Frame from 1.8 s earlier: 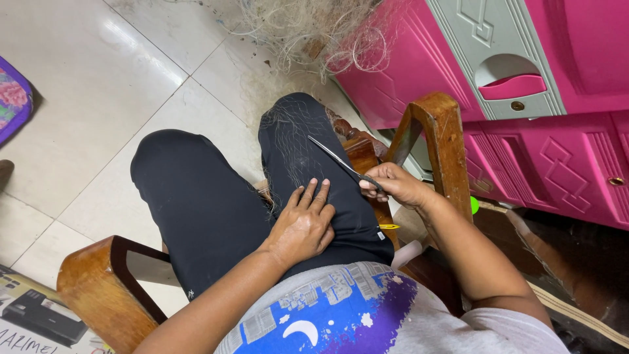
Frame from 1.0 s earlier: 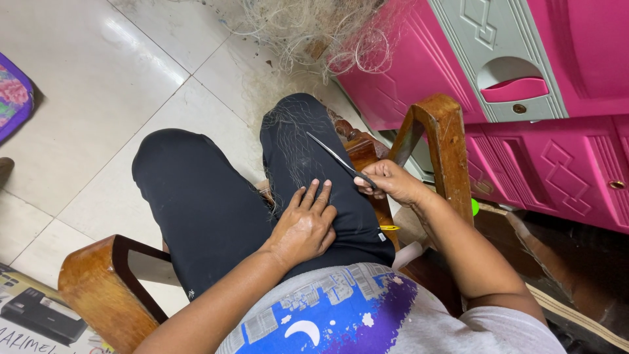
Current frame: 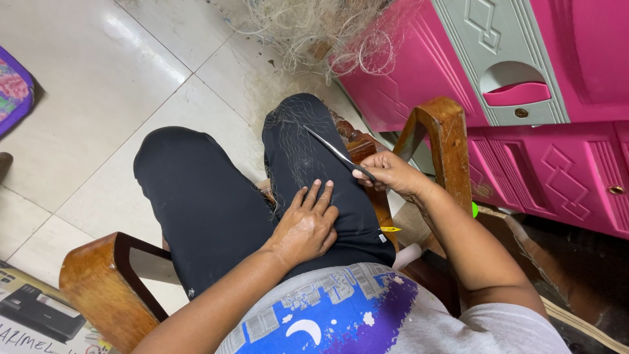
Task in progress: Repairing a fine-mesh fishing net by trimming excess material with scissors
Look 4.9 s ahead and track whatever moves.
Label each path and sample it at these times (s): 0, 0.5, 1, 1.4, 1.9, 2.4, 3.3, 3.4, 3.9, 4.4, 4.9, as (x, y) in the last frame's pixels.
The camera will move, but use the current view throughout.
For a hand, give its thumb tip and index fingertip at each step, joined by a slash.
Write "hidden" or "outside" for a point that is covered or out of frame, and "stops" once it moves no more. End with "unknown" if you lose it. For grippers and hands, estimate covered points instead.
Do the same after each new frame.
black-handled scissors: (344, 159) (365, 103) (375, 118) (383, 153) (376, 153) (374, 214) (367, 210) (369, 209) (365, 200) (363, 200) (357, 194)
fine-mesh fishing net: (294, 148) (297, 149) (301, 152) (308, 150) (306, 148) (305, 149) (303, 149) stops
left hand: (333, 226)/(331, 214) (333, 224)/(332, 214) (337, 219)/(330, 216) (318, 202)/(311, 180) (331, 206)/(322, 203) (331, 207)/(322, 202) (329, 207)/(323, 202) stops
right hand: (353, 174)/(368, 183) (364, 125)/(361, 140) (370, 137)/(359, 144) (379, 171)/(365, 172) (375, 173)/(374, 185) (384, 232)/(394, 248) (374, 226)/(388, 240) (376, 225)/(390, 239) (377, 216)/(390, 226) (375, 217)/(389, 225) (366, 211)/(380, 220)

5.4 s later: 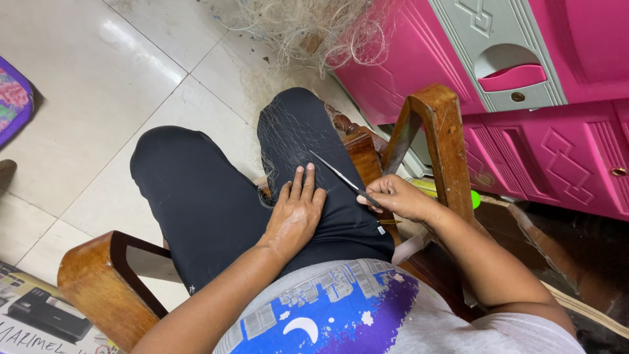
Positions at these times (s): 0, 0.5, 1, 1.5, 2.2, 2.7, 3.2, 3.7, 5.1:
black-handled scissors: (350, 183) (350, 178) (348, 175) (346, 174) (339, 169) (336, 161) (338, 161) (336, 107) (378, 135)
fine-mesh fishing net: (290, 143) (288, 143) (287, 143) (286, 143) (285, 144) (284, 144) (283, 145) (286, 145) (305, 137)
left hand: (319, 199)/(318, 194) (319, 200)/(317, 195) (319, 200)/(317, 195) (319, 200)/(317, 195) (319, 199)/(317, 195) (320, 199)/(317, 195) (320, 199)/(317, 194) (319, 199)/(316, 194) (330, 198)/(322, 165)
right hand: (358, 200)/(372, 210) (358, 192)/(373, 201) (358, 190)/(372, 198) (354, 189)/(371, 198) (344, 183)/(361, 193) (344, 174)/(362, 183) (346, 173)/(362, 180) (336, 134)/(343, 149) (377, 157)/(377, 170)

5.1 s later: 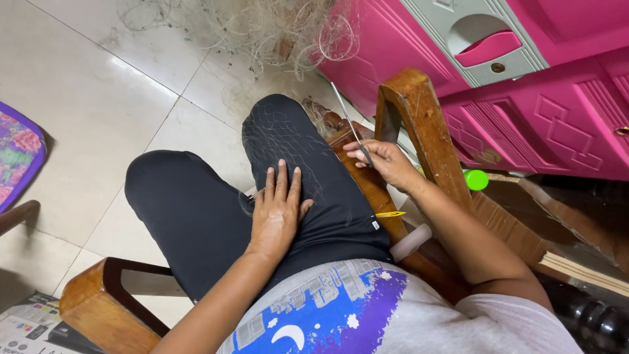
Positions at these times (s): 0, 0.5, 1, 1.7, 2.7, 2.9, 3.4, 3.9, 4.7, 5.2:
black-handled scissors: (353, 130) (350, 185) (342, 181) (341, 175) (338, 171) (332, 170) (330, 168) (324, 164) (317, 161) (308, 159)
fine-mesh fishing net: (278, 144) (274, 146) (273, 147) (271, 148) (269, 148) (269, 147) (269, 148) (268, 148) (266, 150) (264, 152)
right hand: (355, 153)/(357, 166) (365, 202)/(379, 214) (355, 197)/(372, 207) (355, 188)/(372, 195) (355, 183)/(369, 189) (346, 184)/(362, 192) (345, 181)/(363, 186) (341, 173)/(358, 179) (327, 173)/(345, 180) (319, 170)/(339, 177)

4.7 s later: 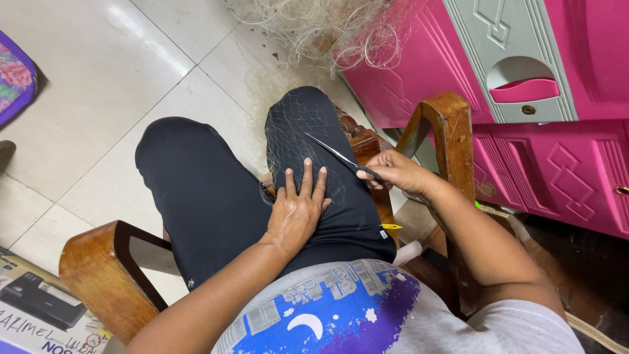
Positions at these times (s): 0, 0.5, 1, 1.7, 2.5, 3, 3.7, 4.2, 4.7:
black-handled scissors: (347, 161) (340, 157) (344, 156) (340, 137) (340, 135) (341, 135) (362, 131) (376, 149) (363, 147)
fine-mesh fishing net: (299, 140) (296, 141) (292, 143) stops
left hand: (331, 199)/(324, 169) (330, 198)/(324, 169) (329, 198)/(323, 169) (326, 197)/(322, 169) (327, 197)/(322, 169) (327, 197)/(322, 169) (325, 197)/(324, 172) (318, 201)/(329, 180) (315, 201)/(328, 179)
right hand: (356, 175)/(372, 186) (348, 171)/(366, 181) (353, 168)/(372, 176) (351, 145)/(373, 151) (354, 145)/(375, 148) (353, 145)/(375, 149) (384, 138)/(395, 149) (378, 163)/(383, 173) (375, 164)/(379, 179)

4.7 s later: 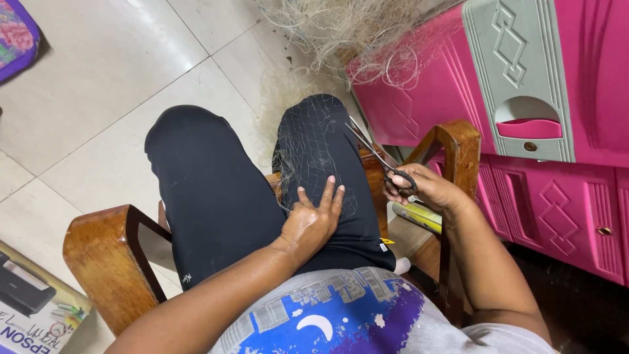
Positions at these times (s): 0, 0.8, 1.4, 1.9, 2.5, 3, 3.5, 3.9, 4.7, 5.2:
black-handled scissors: (381, 161) (373, 171) (367, 158) (365, 156) (363, 158) (354, 156) (352, 154) (352, 154) (348, 150) (346, 149)
right hand: (392, 179)/(392, 194) (383, 185)/(393, 203) (378, 168)/(394, 182) (377, 168)/(394, 178) (372, 173)/(389, 183) (361, 167)/(379, 181) (359, 166)/(376, 178) (360, 167)/(378, 178) (357, 162)/(376, 172) (356, 162)/(376, 169)

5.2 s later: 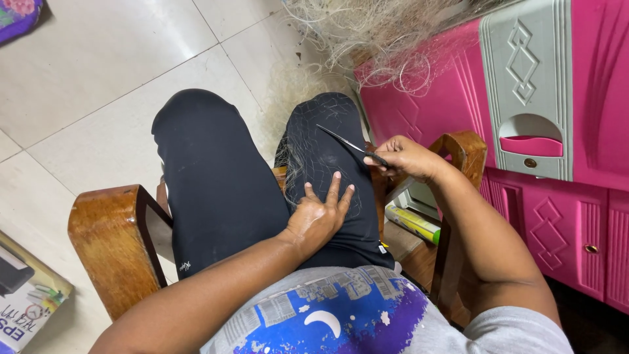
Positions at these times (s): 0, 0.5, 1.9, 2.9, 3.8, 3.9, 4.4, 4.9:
black-handled scissors: (357, 148) (347, 144) (345, 129) (345, 95) (413, 178) (414, 175) (409, 175) (390, 165)
fine-mesh fishing net: (310, 149) (307, 150) (304, 151) (307, 151) (375, 159) (363, 157) (374, 138) (347, 148)
left hand: (332, 205)/(351, 188) (334, 205)/(351, 187) (337, 203)/(352, 187) (334, 205)/(349, 189) (333, 189)/(321, 192) (318, 172)/(297, 174) (382, 146)/(379, 137) (322, 168)/(323, 171)
right hand: (366, 162)/(385, 171) (352, 154)/(371, 167) (352, 137)/(373, 142) (355, 116)/(361, 115) (406, 196)/(407, 199) (406, 196)/(408, 201) (401, 197)/(402, 201) (389, 189)/(393, 190)

